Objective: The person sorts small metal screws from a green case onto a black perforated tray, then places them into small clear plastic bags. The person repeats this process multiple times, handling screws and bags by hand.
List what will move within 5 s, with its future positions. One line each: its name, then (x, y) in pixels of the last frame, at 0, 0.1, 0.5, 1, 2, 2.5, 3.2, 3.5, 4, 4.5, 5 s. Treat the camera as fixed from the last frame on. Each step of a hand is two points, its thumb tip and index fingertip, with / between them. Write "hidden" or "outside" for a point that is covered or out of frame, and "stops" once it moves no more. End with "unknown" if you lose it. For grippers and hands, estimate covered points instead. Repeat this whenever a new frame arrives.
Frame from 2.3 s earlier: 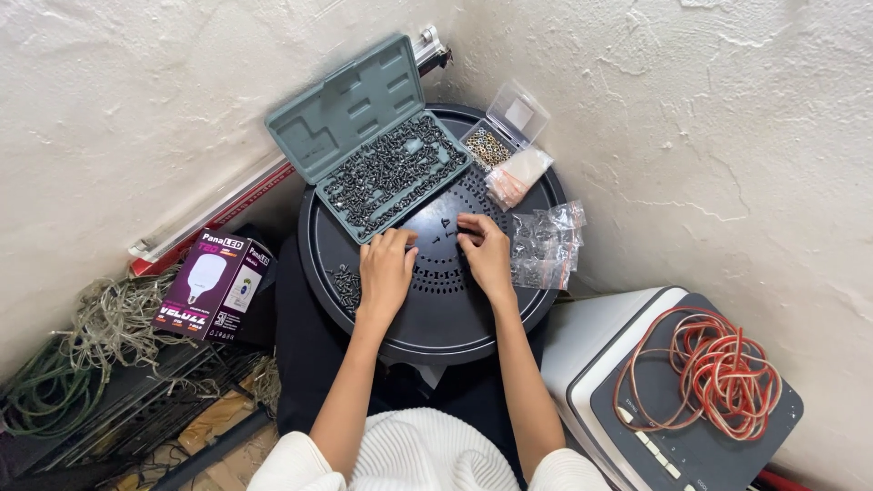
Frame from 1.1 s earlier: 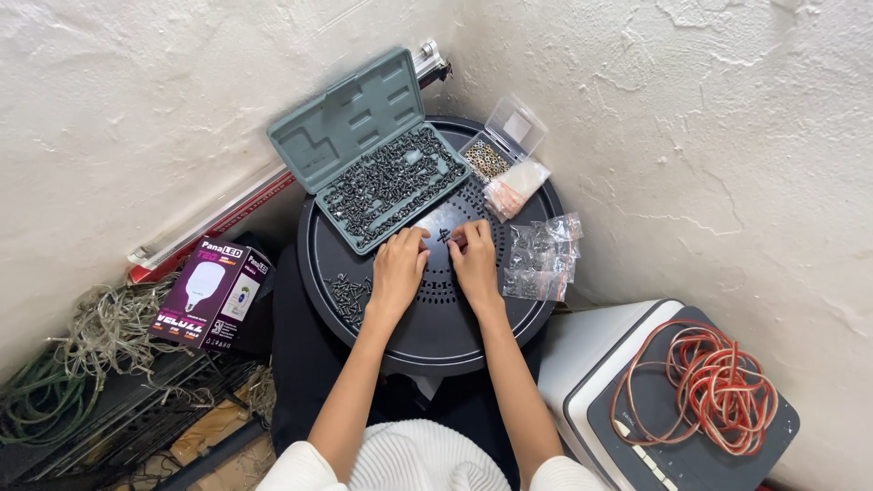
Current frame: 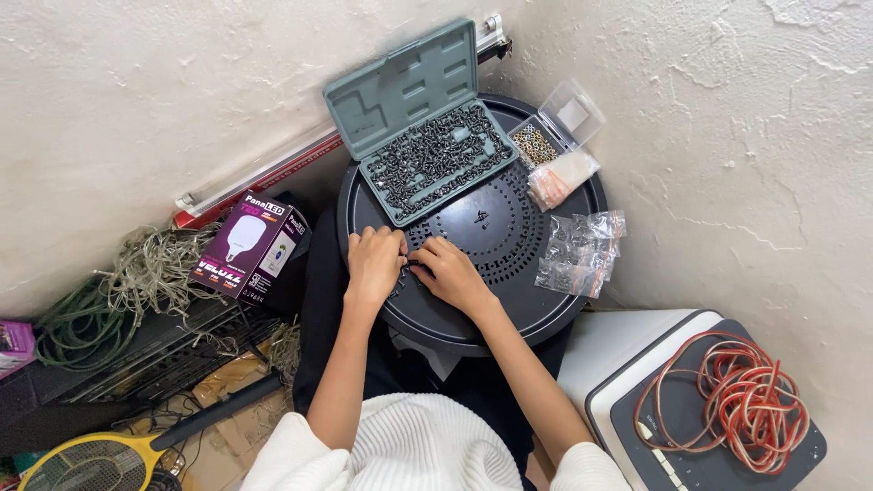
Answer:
left hand: (404, 263)/(400, 256) (404, 261)/(399, 256) (406, 252)/(396, 251) (419, 221)/(418, 233) (418, 221)/(419, 234) (417, 222)/(418, 235) (477, 213)/(475, 216) (473, 221)/(473, 219) (470, 221)/(474, 219) (390, 212)/(410, 215) (369, 204)/(397, 213)
right hand: (414, 267)/(414, 263) (412, 267)/(414, 265) (411, 264)/(417, 264) (475, 215)/(476, 216) (496, 214)/(498, 215) (509, 215)/(502, 207) (492, 220)/(490, 219) (485, 225)/(487, 221) (479, 223)/(479, 217) (398, 292)/(410, 252) (397, 273)/(401, 259)

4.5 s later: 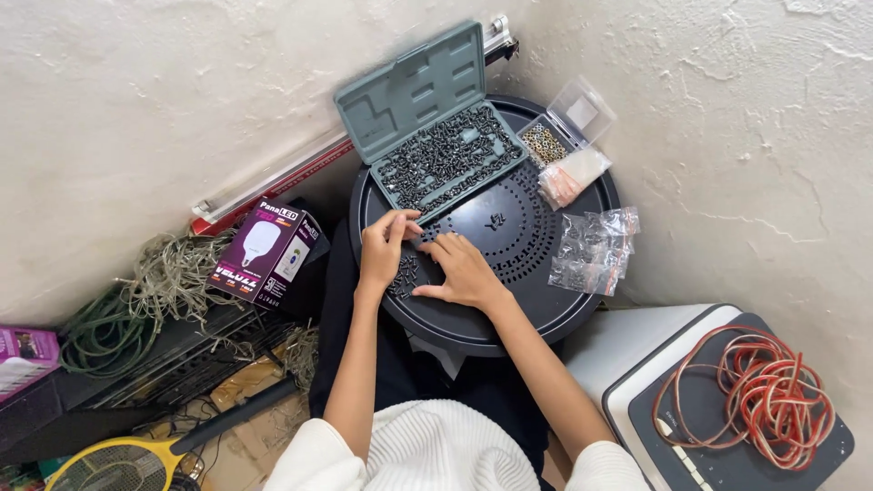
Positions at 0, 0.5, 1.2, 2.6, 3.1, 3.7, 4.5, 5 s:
left hand: (402, 213)/(421, 216) (381, 206)/(408, 214) (384, 207)/(410, 216) stops
right hand: (411, 292)/(422, 252) (409, 274)/(413, 260) (412, 259)/(415, 258) (508, 224)/(509, 213) (509, 221)/(506, 218) (460, 242)/(465, 229) (414, 272)/(420, 273) (442, 248)/(444, 247)

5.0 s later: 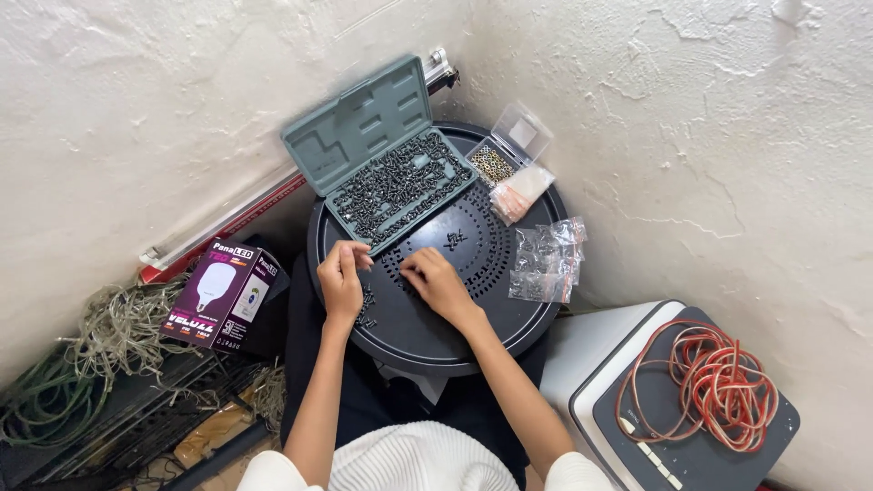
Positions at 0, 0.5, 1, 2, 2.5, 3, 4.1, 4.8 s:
small clear plastic bag: hidden hidden hidden hidden (520, 195) (491, 220) (448, 224) (433, 218)
left hand: (344, 242)/(369, 250) (440, 252)/(442, 240) (444, 254)/(441, 235) (521, 186)/(502, 181) (516, 176)/(512, 175) (477, 217)/(476, 219) (425, 231)/(426, 235) (420, 233)/(419, 226)
right hand: (402, 272)/(403, 271) (467, 235)/(469, 234) (469, 242)/(472, 235) (504, 232)/(516, 211) (503, 231)/(509, 214) (480, 234)/(506, 213) (439, 251)/(442, 243) (434, 250)/(429, 239)

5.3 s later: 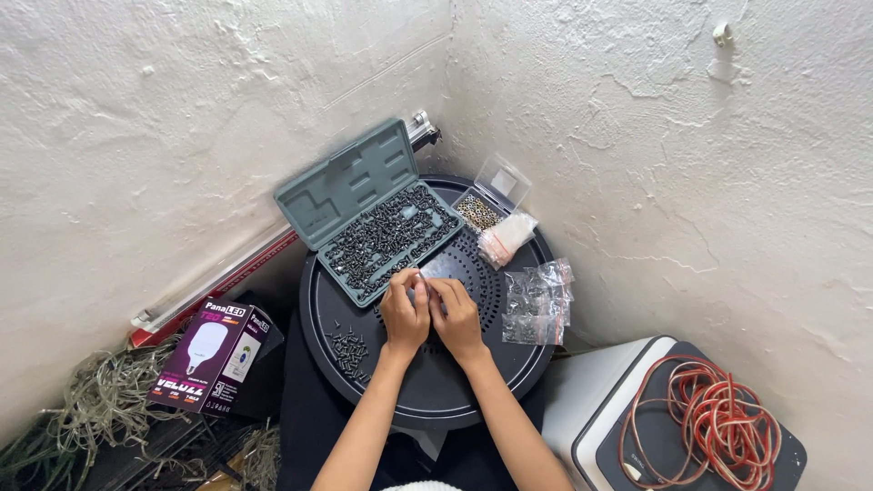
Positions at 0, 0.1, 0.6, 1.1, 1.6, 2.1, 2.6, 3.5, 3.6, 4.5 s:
small clear plastic bag: (420, 278) (421, 280) (434, 277) (441, 279) (443, 266) (441, 268) (451, 267) (448, 280) stops
left hand: (417, 281)/(415, 273) (427, 283)/(422, 275) (441, 280)/(439, 272) (434, 280)/(435, 276) (427, 277)/(430, 270) (424, 277)/(424, 269) (420, 262)/(422, 259) (436, 275)/(436, 271) (435, 274)/(435, 273) (443, 276)/(450, 276)
right hand: (429, 286)/(423, 280) (435, 284)/(429, 279) (444, 277)/(440, 277) (453, 277)/(451, 283) (454, 283)/(437, 275) (441, 284)/(434, 283) (472, 271)/(464, 274) (473, 272)/(468, 277) (473, 274)/(468, 277) (468, 276)/(460, 283)

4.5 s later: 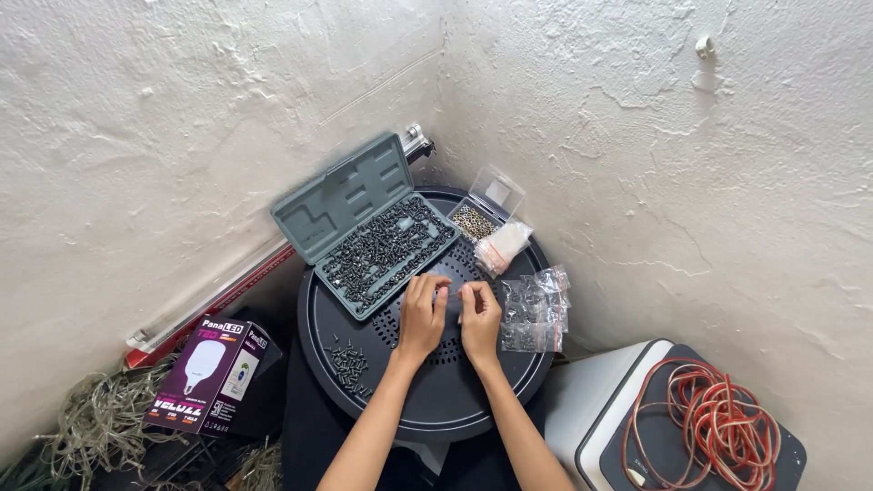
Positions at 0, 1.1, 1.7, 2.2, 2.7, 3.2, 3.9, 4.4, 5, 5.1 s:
small clear plastic bag: (449, 291) (439, 292) (423, 265) (420, 268) (413, 264) (432, 270) (431, 272) (418, 259) (428, 264) (432, 272)
left hand: (444, 286)/(450, 286) (457, 290)/(450, 275) (411, 253)/(433, 241) (405, 247)/(435, 247) (396, 244)/(426, 242) (430, 256)/(453, 252) (425, 258)/(450, 256) (405, 242)/(433, 236) (423, 247)/(445, 242) (428, 253)/(453, 251)
right hand: (468, 285)/(460, 293) (491, 296)/(479, 281) (467, 296)/(468, 282) (466, 303)/(462, 290) (463, 295)/(463, 294) (473, 245)/(470, 244) (461, 258)/(461, 251) (452, 295)/(451, 285) (454, 282)/(456, 277) (453, 272)/(455, 269)

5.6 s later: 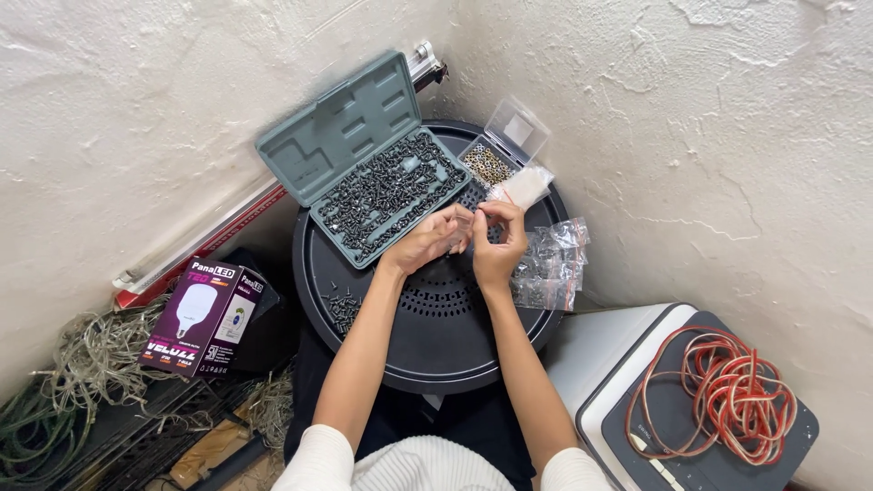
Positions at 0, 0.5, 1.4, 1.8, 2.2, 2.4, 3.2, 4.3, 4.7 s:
small clear plastic bag: (447, 235) (429, 220) (427, 220) (445, 234) (440, 229) (427, 225) (428, 218) stops
left hand: (458, 220)/(476, 219) (421, 201)/(450, 198) (419, 196)/(447, 195) (450, 218)/(468, 217) (440, 210)/(462, 212) (419, 198)/(448, 199) (418, 194)/(446, 193) (397, 181)/(443, 185) (405, 186)/(443, 189)
right hand: (478, 207)/(483, 209) (469, 214)/(465, 207) (453, 236)/(453, 234) (487, 206)/(483, 208) (473, 209)/(471, 203) (456, 235)/(462, 228) (455, 241)/(459, 242) (455, 226)/(453, 223) (442, 243)/(446, 236)

